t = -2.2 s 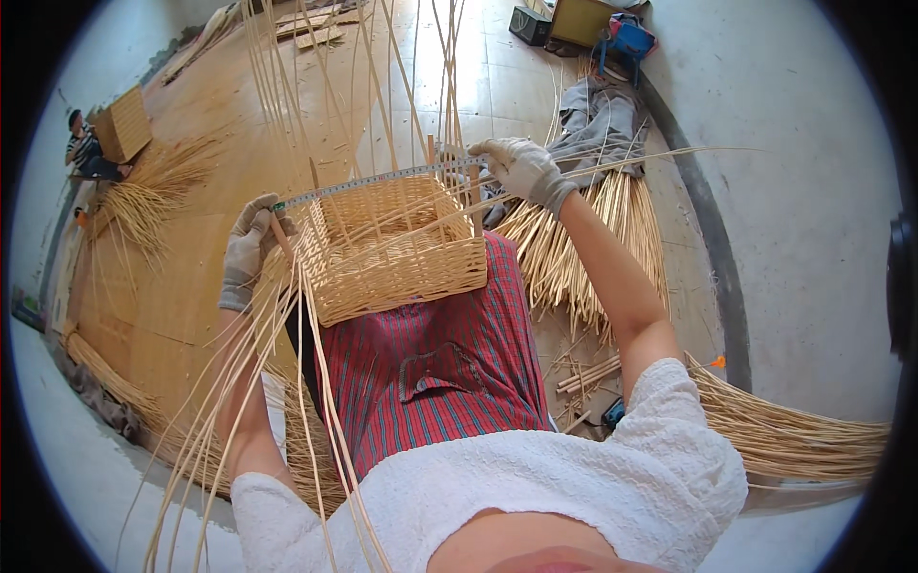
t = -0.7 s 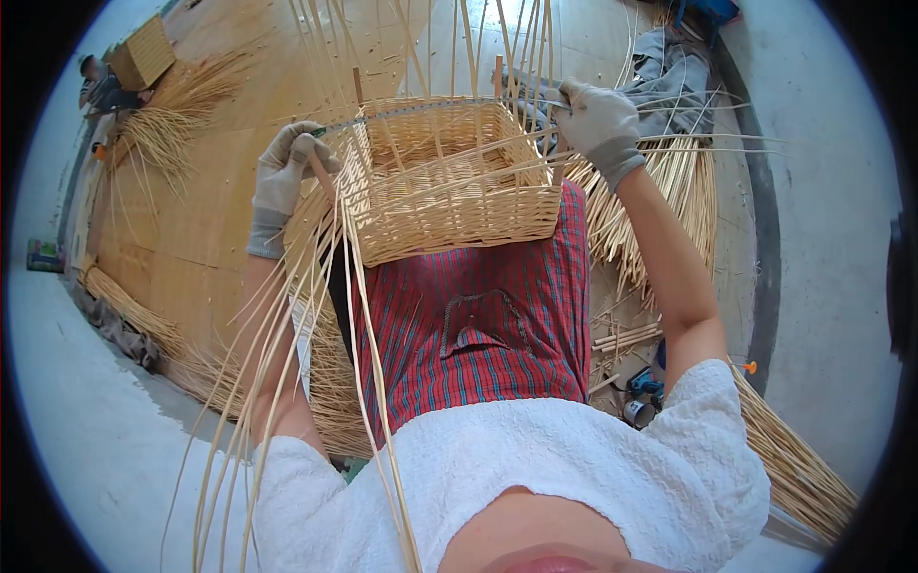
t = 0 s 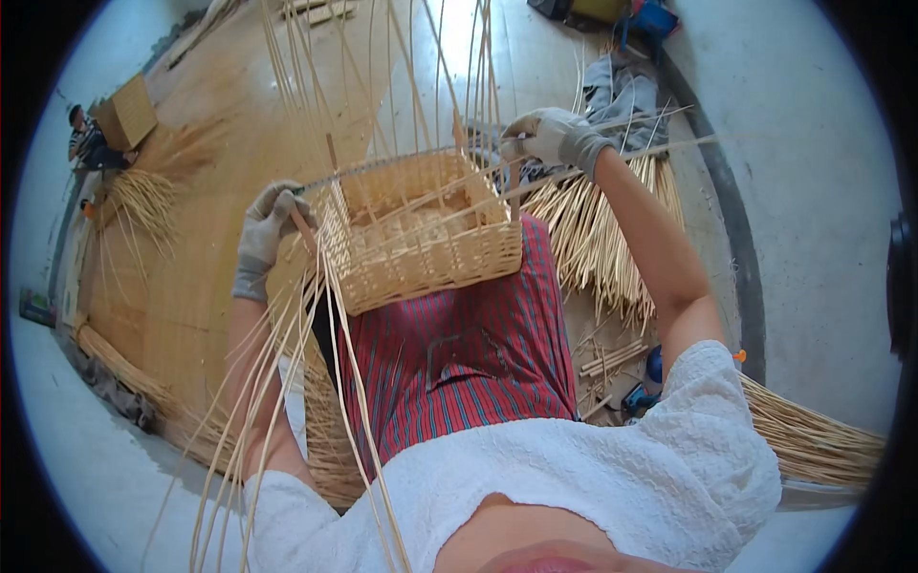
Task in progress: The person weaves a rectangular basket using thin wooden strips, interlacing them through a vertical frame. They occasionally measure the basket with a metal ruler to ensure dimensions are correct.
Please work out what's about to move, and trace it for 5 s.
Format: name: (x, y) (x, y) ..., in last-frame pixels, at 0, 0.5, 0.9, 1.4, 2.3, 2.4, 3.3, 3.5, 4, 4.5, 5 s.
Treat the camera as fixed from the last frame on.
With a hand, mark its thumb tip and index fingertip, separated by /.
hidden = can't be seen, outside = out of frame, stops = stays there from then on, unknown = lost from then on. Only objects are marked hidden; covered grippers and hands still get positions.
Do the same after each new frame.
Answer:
metal tape measure: (514, 138) (542, 139) (518, 362) (544, 369) stops
left hand: (286, 195)/(296, 190) (263, 216)/(270, 203) (344, 290)/(330, 283) (393, 271)/(370, 245) (370, 207)/(348, 195) (366, 206)/(342, 193) (355, 227)/(327, 209) (392, 255)/(362, 246) (383, 256)/(384, 264) (376, 249)/(374, 264) (390, 238)/(371, 249)
right hand: (513, 147)/(519, 136) (539, 148)/(533, 135) (507, 379)/(510, 355) (457, 206)/(456, 218) (331, 183)/(330, 161) (342, 166)/(352, 146) (347, 199)/(339, 188) (451, 270)/(434, 252) (437, 212)/(438, 193) (415, 172)/(420, 138) (500, 227)/(490, 222)

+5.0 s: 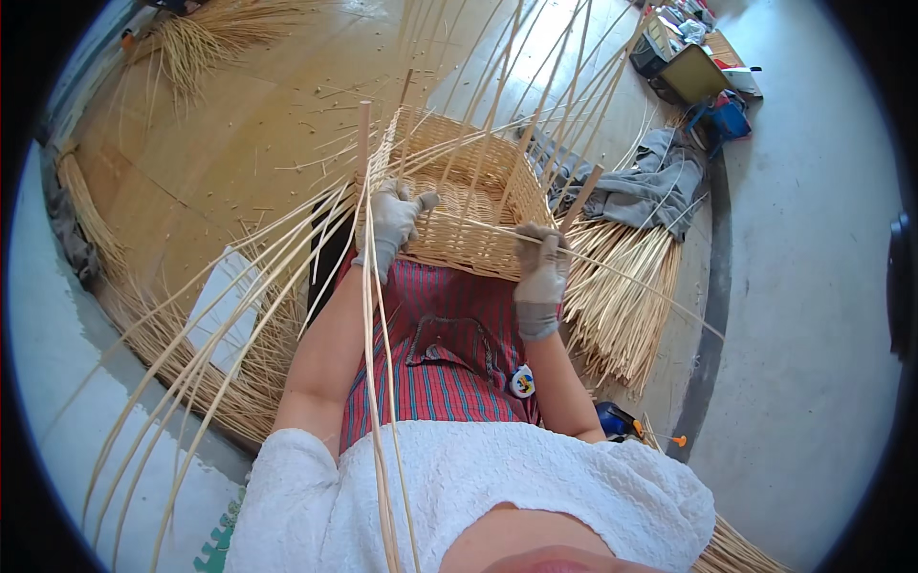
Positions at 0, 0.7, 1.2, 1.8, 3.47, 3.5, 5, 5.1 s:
rectangular wicker basket: (462, 193) (465, 190) (474, 201) (473, 198) (473, 195) (476, 196) (483, 209) (483, 209)
left hand: (430, 195)/(406, 197) (476, 213)/(462, 215) (491, 186)/(453, 164) (524, 219)/(514, 211) (368, 242)/(351, 214) (363, 235)/(347, 210) (382, 228)/(350, 171) (367, 215)/(340, 164)
right hand: (543, 235)/(535, 226) (518, 170)/(526, 142) (575, 234)/(565, 222) (580, 160)/(598, 133) (521, 254)/(553, 221) (519, 256)/(551, 224) (339, 417)/(345, 382) (366, 391)/(377, 369)

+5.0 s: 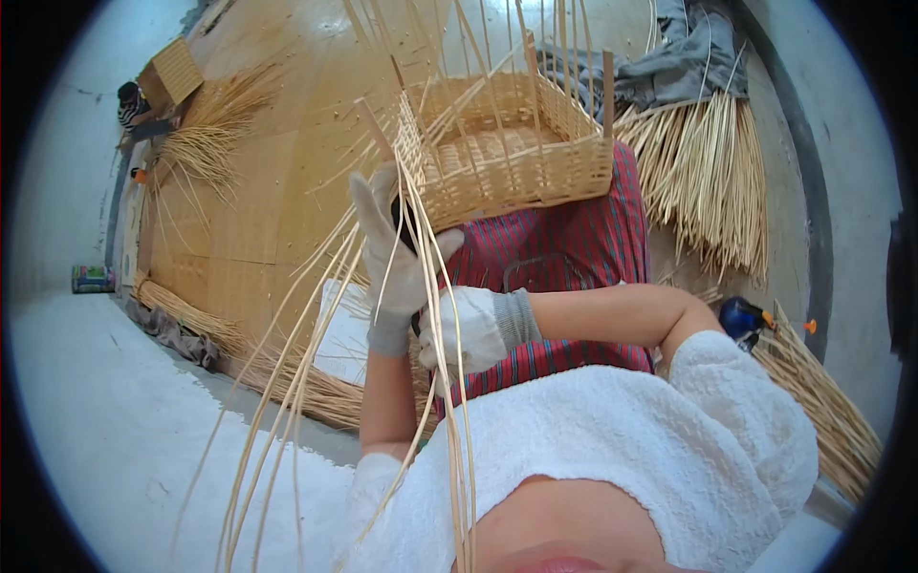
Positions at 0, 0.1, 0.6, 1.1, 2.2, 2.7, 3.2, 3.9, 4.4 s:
rectangular wicker basket: (502, 150) (502, 150) (476, 140) (492, 148) (491, 147) (505, 141) (497, 147) (500, 144) (487, 139)
left hand: (415, 213)/(365, 181) (397, 208)/(355, 179) (409, 219)/(393, 196) (427, 180)/(402, 169) (477, 155)/(481, 162) (475, 137)/(457, 129) (538, 143)/(526, 141) (412, 216)/(395, 213) (415, 224)/(398, 207)
right hand: (443, 393)/(441, 359) (458, 362)/(466, 338) (553, 150)/(550, 143) (398, 59)/(387, 31) (495, 94)/(485, 62) (594, 139)/(590, 135) (613, 104)/(618, 86) (405, 137)/(446, 119) (387, 116)/(393, 119)

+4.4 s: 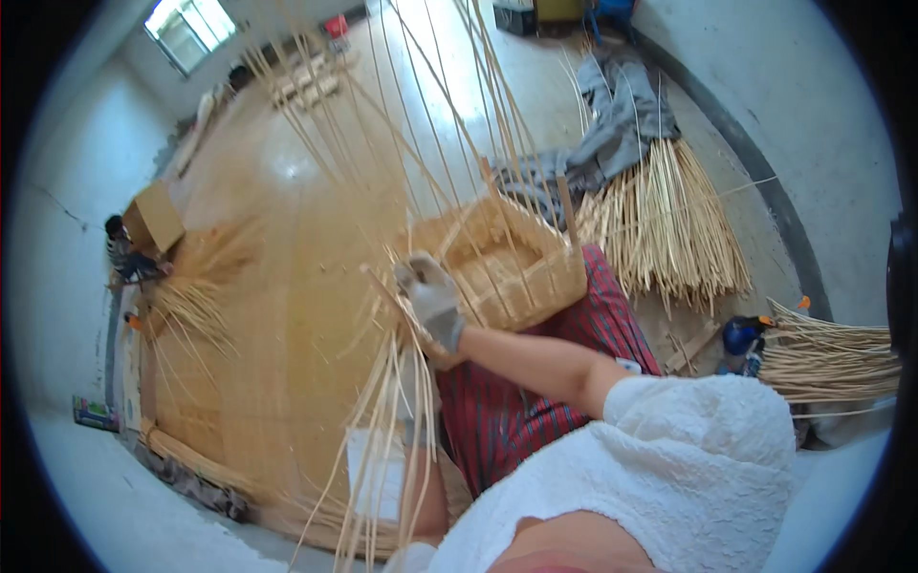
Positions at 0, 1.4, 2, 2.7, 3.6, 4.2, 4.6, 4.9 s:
left hand: (438, 361)/(418, 347) (452, 305)/(452, 305) (462, 297)/(456, 305) (503, 275)/(493, 269) (551, 253)/(539, 255) (592, 254)/(564, 207) (589, 257)/(565, 220) (508, 263)/(512, 259)
right hand: (396, 265)/(401, 266) (428, 234)/(404, 207) (547, 254)/(534, 247) (534, 229)/(531, 207) (607, 207)/(607, 189) (626, 186)/(619, 179) (571, 299)/(553, 283) (566, 247)/(572, 236)

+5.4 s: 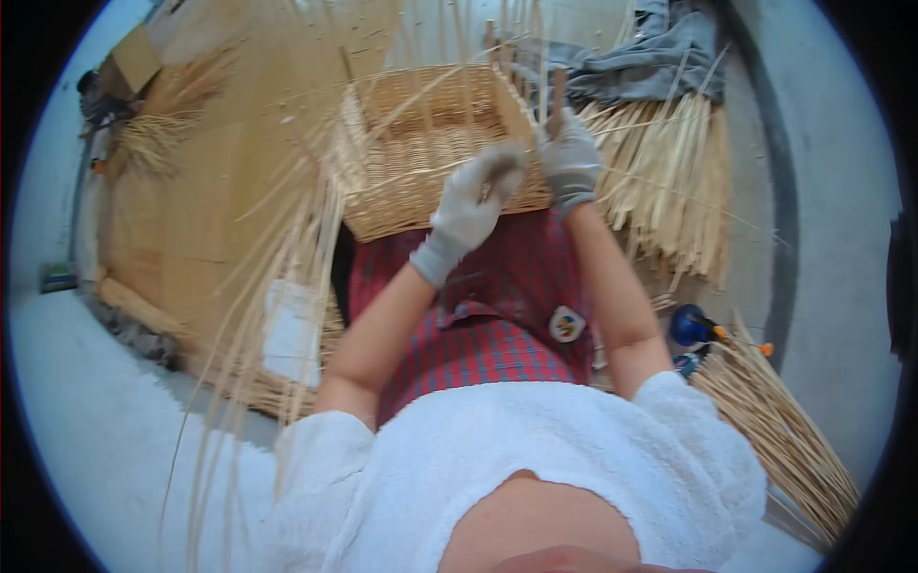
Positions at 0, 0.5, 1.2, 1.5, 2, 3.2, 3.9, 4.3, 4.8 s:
left hand: (513, 180)/(508, 150) (321, 261)/(306, 248) (318, 282)/(277, 258) (343, 274)/(286, 223) (296, 253)/(295, 230) (366, 186)/(346, 175) (416, 159)/(420, 166) (421, 138)/(401, 133) (477, 135)/(466, 140)
right hand: (542, 125)/(551, 121) (357, 329)/(341, 321) (312, 377)/(273, 357) (337, 410)/(340, 382) (483, 142)/(469, 142) (385, 103)/(403, 44) (433, 100)/(412, 57) (524, 147)/(513, 139) (511, 77)/(505, 45)

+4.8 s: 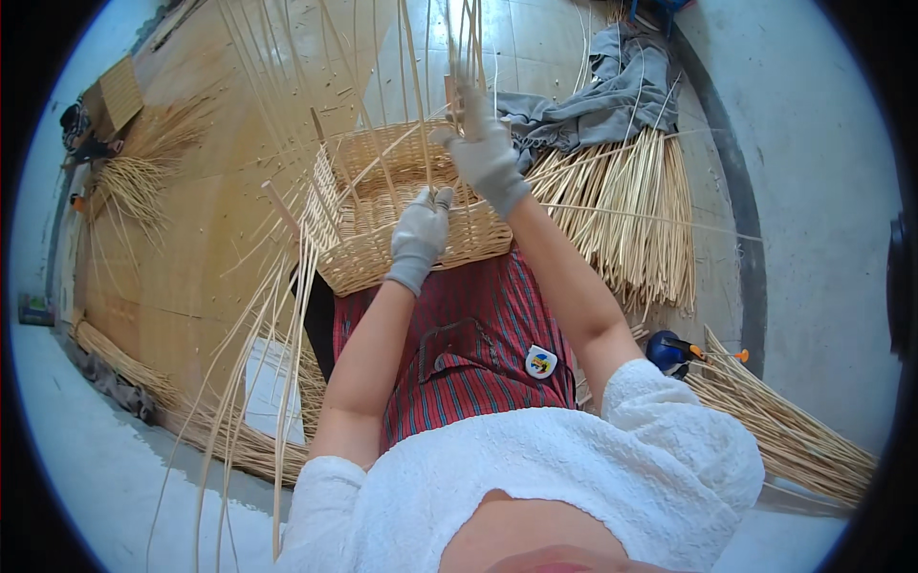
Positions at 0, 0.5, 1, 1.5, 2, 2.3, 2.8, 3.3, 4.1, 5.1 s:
left hand: (447, 192)/(436, 197) (349, 263)/(334, 257) (317, 298)/(280, 275) (356, 225)/(350, 216) (373, 218)/(356, 222) (359, 197)/(345, 203) (423, 202)/(402, 196) (468, 223)/(484, 186) (299, 273)/(297, 262) (348, 235)/(329, 215)
right hand: (477, 135)/(471, 105) (465, 190)/(464, 182) (341, 385)/(310, 399) (419, 179)/(418, 164) (472, 196)/(468, 183) (474, 193)/(467, 190) (511, 174)/(520, 151) (518, 166)/(525, 127) (312, 333)/(298, 320) (328, 159)/(308, 127)

